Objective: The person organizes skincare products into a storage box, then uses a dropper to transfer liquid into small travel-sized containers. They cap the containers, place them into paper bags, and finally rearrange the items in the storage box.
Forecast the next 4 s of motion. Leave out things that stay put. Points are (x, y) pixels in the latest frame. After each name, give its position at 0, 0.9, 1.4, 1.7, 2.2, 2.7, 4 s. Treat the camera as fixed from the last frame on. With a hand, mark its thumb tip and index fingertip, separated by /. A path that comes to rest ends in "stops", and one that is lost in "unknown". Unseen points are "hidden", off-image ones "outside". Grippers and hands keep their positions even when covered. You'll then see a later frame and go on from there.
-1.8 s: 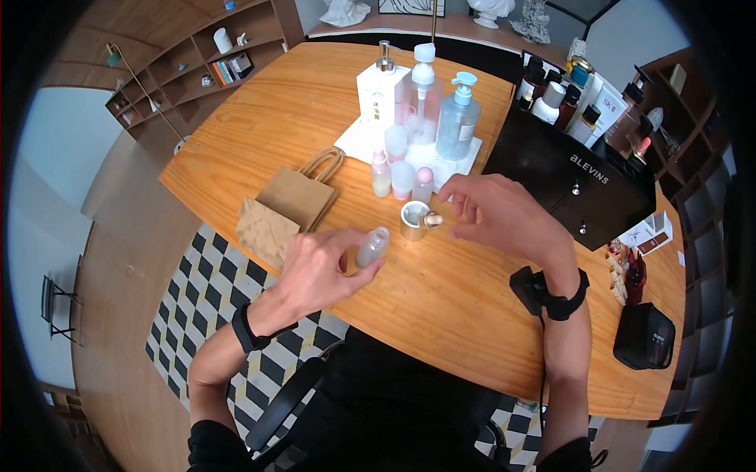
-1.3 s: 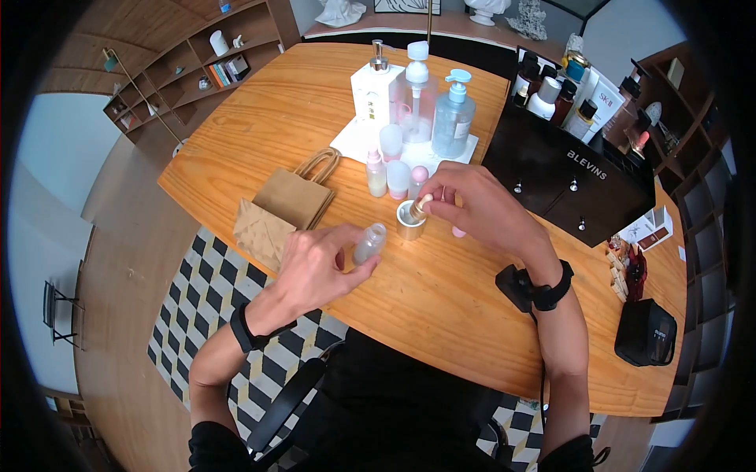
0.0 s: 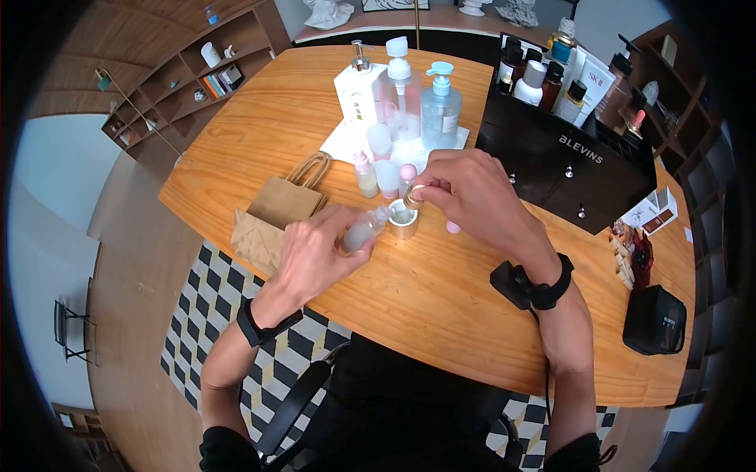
dropper with gold collar: (413, 196) (414, 195) (424, 182) (423, 177) (397, 199) (396, 204) (423, 171)
right hand: (420, 192)/(428, 191) (421, 193)/(427, 193) (435, 174)/(436, 172) (434, 169)/(435, 166) (403, 189)/(406, 189) (401, 192)/(405, 198) (430, 162)/(430, 158)

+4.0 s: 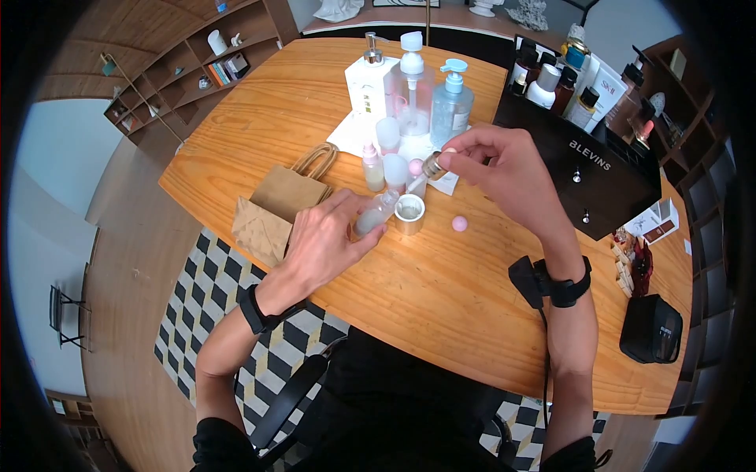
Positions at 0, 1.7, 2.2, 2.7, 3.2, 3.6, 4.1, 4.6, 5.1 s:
small frosted travel bottle: (376, 212) hidden (375, 215) (374, 216) (373, 217) (376, 228) (383, 245) (377, 251) (373, 248)
round pink bottle cap: (459, 223) (459, 223) (459, 223) (458, 223) (457, 223) (457, 194) (404, 230) (397, 234) (395, 232)
dropper with gold collar: (435, 166) (419, 190) (419, 192) (415, 201) stops
right hand: (442, 158)/(442, 154) (427, 185)/(430, 185) (427, 189)/(432, 188) (427, 195)/(428, 193) (462, 217)/(468, 214) (463, 202)/(465, 195) (408, 234)/(401, 229) (399, 247)/(402, 236) (402, 246)/(419, 231)

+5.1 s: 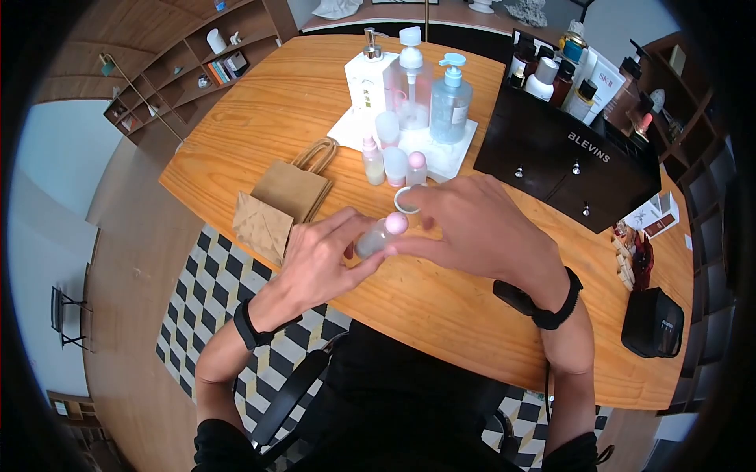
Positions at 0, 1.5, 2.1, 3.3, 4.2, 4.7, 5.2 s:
small frosted travel bottle: (374, 240) (371, 251) (392, 240) (409, 144) (381, 240) hidden hidden
round pink bottle cap: (396, 223) (392, 239) (408, 226) (470, 134) (404, 242) hidden hidden
brown paper bag with handles: (282, 205) (282, 205) (282, 205) (276, 235) (316, 255) (325, 263) (361, 294)
left hand: (378, 253)/(375, 227) (377, 264)/(374, 240) (339, 257)/(309, 206) (264, 321)/(247, 213) (259, 274)/(276, 198) (280, 263)/(312, 218) (332, 296)/(356, 232)
right hand: (403, 237)/(420, 222) (397, 246)/(417, 237) (416, 231)/(423, 233) (452, 149)/(454, 127) (403, 257)/(403, 238) (392, 271)/(394, 257) (398, 331)/(375, 312)

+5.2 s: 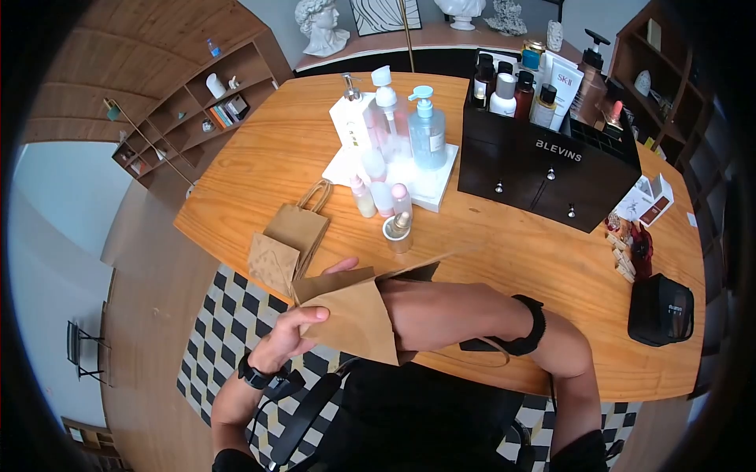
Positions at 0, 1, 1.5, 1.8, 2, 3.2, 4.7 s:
brown paper bag with handles: (352, 313) (325, 265) (314, 248) (329, 246) (325, 250) (311, 244) (277, 240)
left hand: (326, 315)/(349, 260) (259, 261)/(322, 249) (261, 260)/(324, 243) (274, 266)/(289, 242) (275, 274)/(279, 250) (296, 274)/(289, 263) (243, 251)/(226, 244)
right hand: (384, 342)/(364, 327) (395, 250)/(383, 243) (367, 265)/(364, 240) (370, 256)/(377, 247) (370, 255)/(379, 247) (362, 242)/(370, 237) (367, 216)/(356, 194)

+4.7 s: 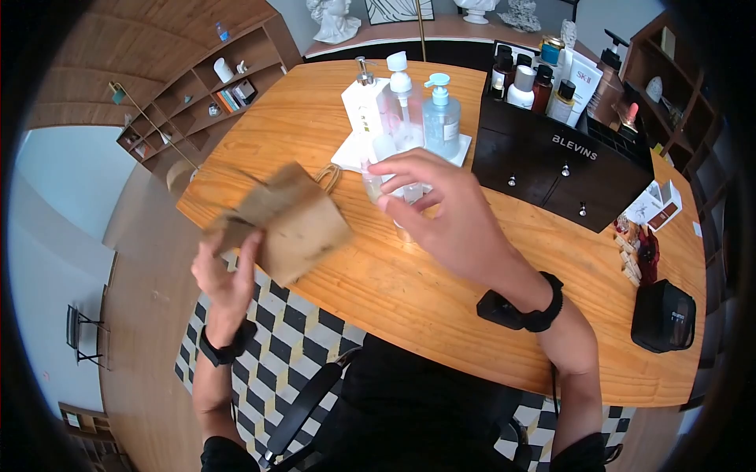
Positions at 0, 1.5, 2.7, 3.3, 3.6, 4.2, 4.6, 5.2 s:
brown paper bag with handles: (283, 224) (238, 186) stops
brown paper bag with handles: (292, 220) (292, 220) (262, 235) (279, 261) (289, 269) (376, 329) (378, 322) (383, 328)
left hand: (248, 235)/(230, 227) (219, 209)/(211, 211) (220, 274)/(201, 232) (240, 300)/(256, 241) (236, 285)/(259, 248) (314, 345)/(344, 282) (311, 327)/(342, 267) (307, 314)/(350, 279)
right hand: (381, 201)/(371, 178) (404, 186)/(394, 176) (434, 172)/(436, 168) (396, 194)/(380, 197) (382, 283)/(356, 291) (384, 372)/(375, 358) (376, 365)/(360, 338) (403, 366)/(384, 348)

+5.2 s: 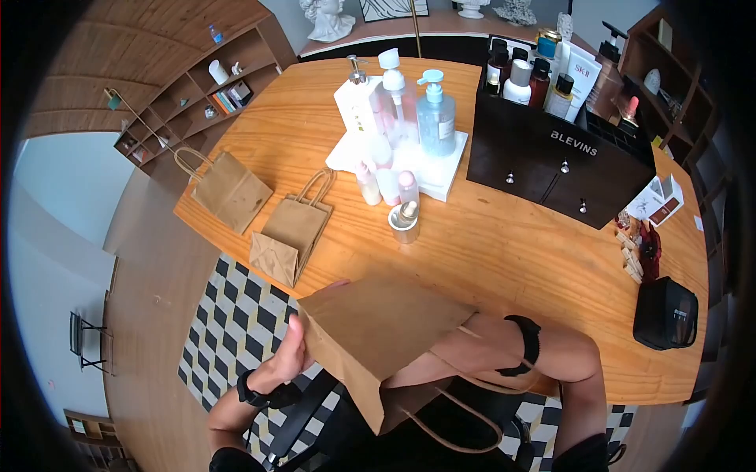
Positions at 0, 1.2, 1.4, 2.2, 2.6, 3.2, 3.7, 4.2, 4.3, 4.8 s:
brown paper bag with handles: (376, 337) (398, 317) (403, 338) (333, 282) (309, 237) (315, 222) stops
small frosted bottle with pink cap: (409, 188) (409, 188) (409, 188) (409, 188) (409, 188) (408, 190) (440, 186) (402, 260) (394, 262) (389, 269)
left hand: (301, 321)/(346, 283) (356, 348)/(331, 320) (363, 361)/(329, 331) (333, 323)/(308, 306) (327, 283)/(298, 258) (311, 286)/(277, 277) (364, 302)/(354, 297) (411, 283)/(394, 250) (412, 287)/(395, 258) (411, 287)/(395, 258)
right hand: (400, 372)/(380, 354) (449, 355)/(443, 326) (462, 345)/(458, 337) (417, 291)/(393, 255) (440, 180)/(442, 177) (418, 184)/(403, 172) (440, 168)/(435, 150) (394, 237)/(398, 220) (390, 242)/(395, 228) (375, 243)/(381, 225)

